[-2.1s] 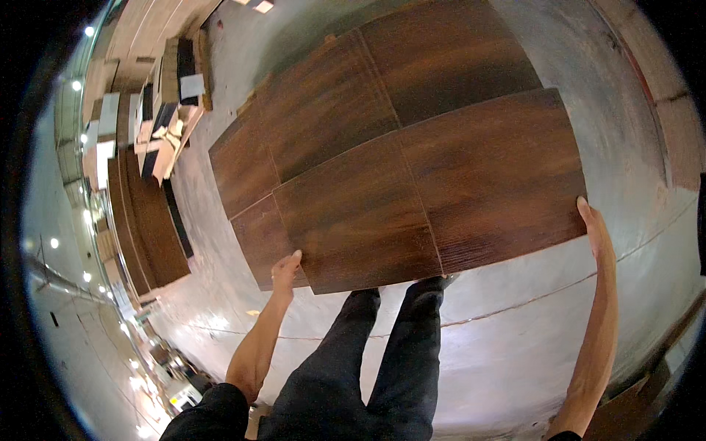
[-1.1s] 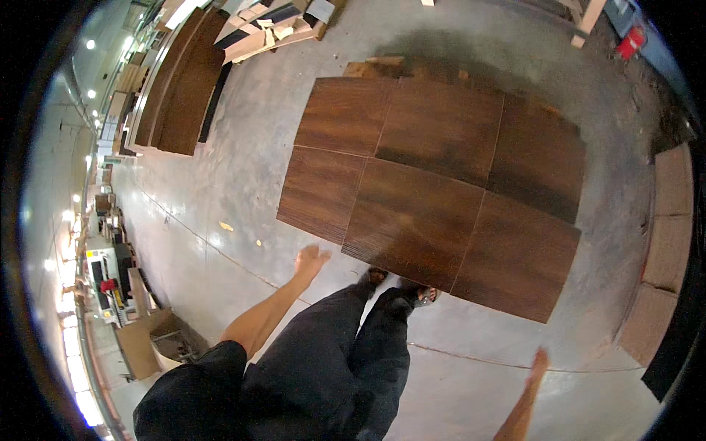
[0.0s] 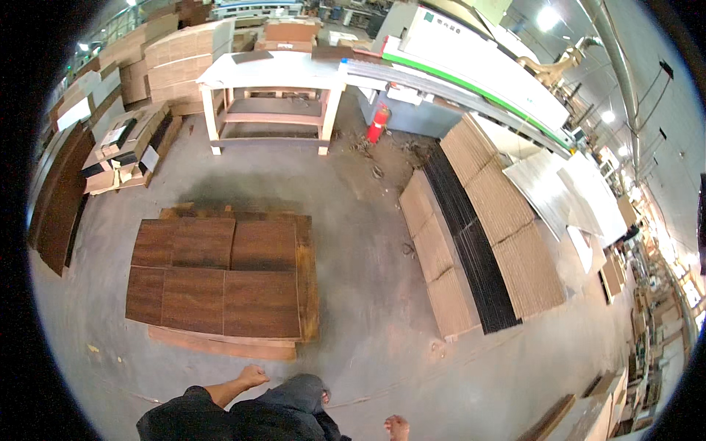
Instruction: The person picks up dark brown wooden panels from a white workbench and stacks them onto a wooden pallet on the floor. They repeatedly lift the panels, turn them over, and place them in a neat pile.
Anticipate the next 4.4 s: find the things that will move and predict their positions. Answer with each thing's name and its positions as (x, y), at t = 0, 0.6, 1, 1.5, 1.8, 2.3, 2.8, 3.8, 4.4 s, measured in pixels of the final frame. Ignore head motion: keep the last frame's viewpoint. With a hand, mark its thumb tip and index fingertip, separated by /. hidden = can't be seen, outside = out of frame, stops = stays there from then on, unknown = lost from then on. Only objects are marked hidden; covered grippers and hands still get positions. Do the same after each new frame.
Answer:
dark brown wooden panel: hidden hidden (354, 55) (354, 55) (354, 55) (354, 55) (350, 55) (311, 48) (306, 49)
left hand: (268, 380)/(260, 382) (319, 291)/(315, 297) (324, 212)/(325, 215) (299, 146)/(300, 148) (305, 90)/(306, 93) (332, 57)/(328, 58) (338, 51)/(336, 56) (290, 26)/(285, 30) (286, 30)/(281, 32)
right hand: (393, 415)/(389, 416) (402, 310)/(400, 315) (386, 214)/(385, 220) (367, 156)/(367, 162) (346, 125)/(346, 131) (339, 92)/(339, 96) (336, 80)/(335, 84) (340, 47)/(335, 49) (330, 54)/(324, 54)

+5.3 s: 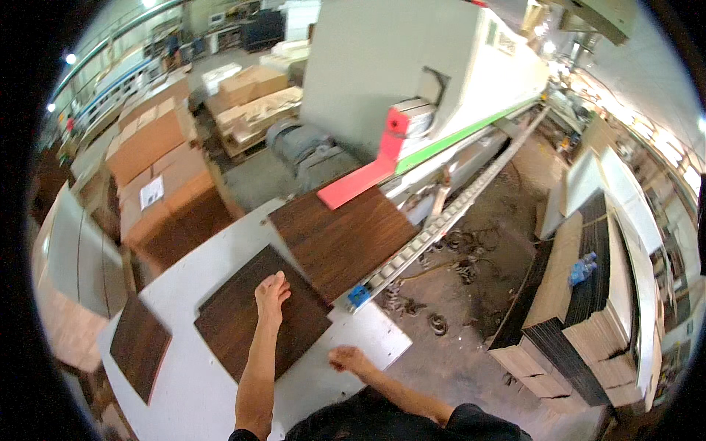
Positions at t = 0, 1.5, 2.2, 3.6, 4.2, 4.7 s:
dark brown wooden panel: (344, 236) (211, 325) (241, 366) (240, 337) (245, 340) (243, 412)
dark brown wooden panel: hidden hidden hidden (310, 264) (310, 264) (367, 242)
left hand: (277, 276)/(277, 279) (208, 386)/(206, 377) (179, 413)/(162, 375) (239, 365)/(228, 363) (236, 365)/(218, 363) (303, 253)/(304, 253)
right hand: (329, 355)/(329, 360) (335, 269)/(315, 266) (335, 251)/(321, 253) (306, 298)/(321, 276) (299, 314)/(302, 293) (329, 352)/(328, 338)

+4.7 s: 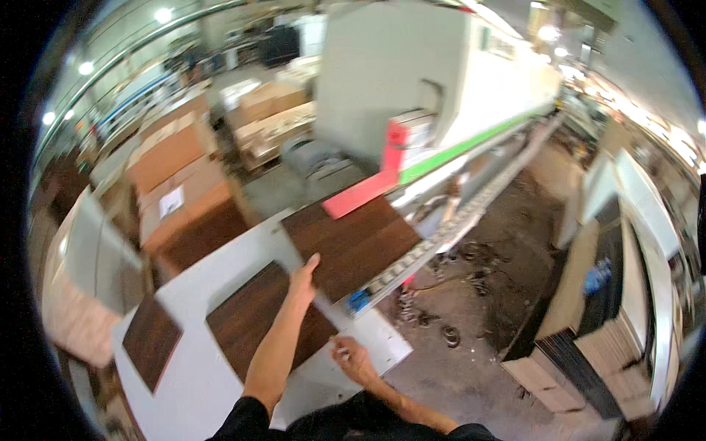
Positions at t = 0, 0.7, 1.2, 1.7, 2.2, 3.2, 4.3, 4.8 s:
dark brown wooden panel: (351, 243) (214, 306) (222, 377) (222, 379) (131, 388) (209, 335) (207, 342) (225, 330)
left hand: (311, 258)/(314, 259) (227, 353)/(222, 344) (227, 365)/(200, 342) (216, 370)/(184, 342) (176, 362)/(167, 356) (244, 365)/(237, 362) (270, 389)/(261, 390) (257, 377)/(257, 385)
right hand: (329, 353)/(330, 339) (344, 302)/(331, 300) (364, 271)/(347, 271) (366, 267)/(348, 268) (319, 317)/(305, 321) (333, 335)/(341, 336) (330, 335)/(324, 296) (314, 319)/(320, 304)

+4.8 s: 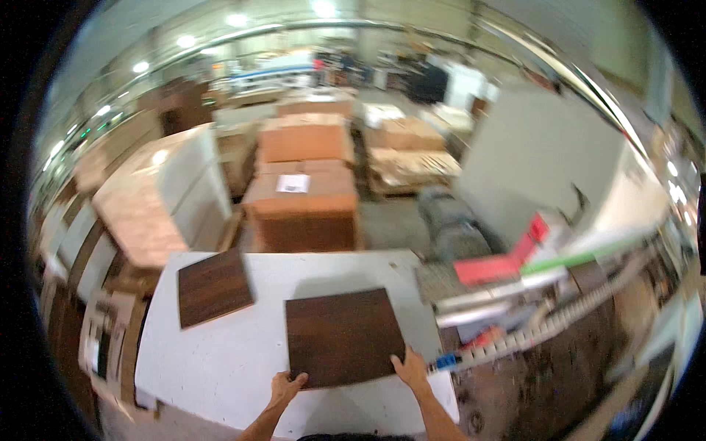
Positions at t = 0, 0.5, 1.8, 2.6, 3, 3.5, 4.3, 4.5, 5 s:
dark brown wooden panel: (343, 337) (364, 336) (358, 333) (358, 333) (358, 333) (358, 333) (358, 333) hidden hidden
dark brown wooden panel: (588, 276) (588, 276) (504, 299) (439, 316) (336, 324) (304, 368) (304, 353) (319, 342) (366, 336)
left hand: (304, 376)/(296, 382) (295, 374)/(289, 380) (352, 351)/(344, 344) (378, 333)/(371, 335) (317, 352)/(297, 333) (276, 345)/(261, 323) (273, 356)/(268, 353) (291, 348)/(282, 343) (297, 348)/(291, 340)
right hand: (391, 356)/(403, 345) (390, 366)/(404, 349) (533, 303)/(543, 299) (473, 317)/(475, 320) (446, 296)/(432, 293) (443, 280)/(422, 295) (381, 338)/(388, 331) (388, 336)/(401, 327) (384, 329)/(393, 332)

